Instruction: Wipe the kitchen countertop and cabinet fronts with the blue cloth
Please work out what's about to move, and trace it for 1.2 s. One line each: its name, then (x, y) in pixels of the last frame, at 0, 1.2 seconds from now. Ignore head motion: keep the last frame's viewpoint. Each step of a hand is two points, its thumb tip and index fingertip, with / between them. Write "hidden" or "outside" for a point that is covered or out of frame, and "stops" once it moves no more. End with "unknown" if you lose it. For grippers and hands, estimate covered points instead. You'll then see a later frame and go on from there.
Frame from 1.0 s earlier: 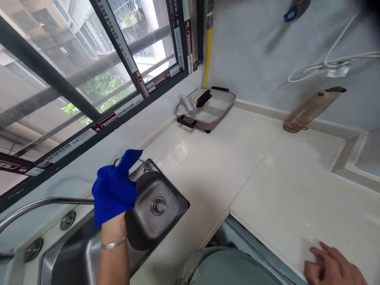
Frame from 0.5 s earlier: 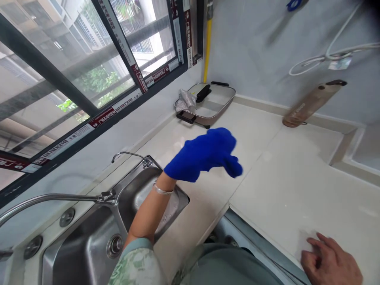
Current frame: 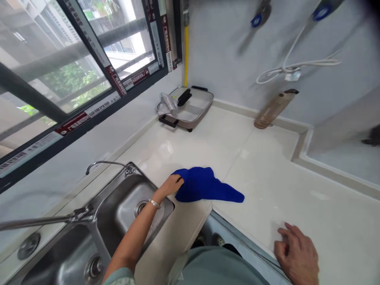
blue cloth: (203, 186) (162, 153)
left hand: (181, 178)/(181, 184) (169, 158)/(164, 150)

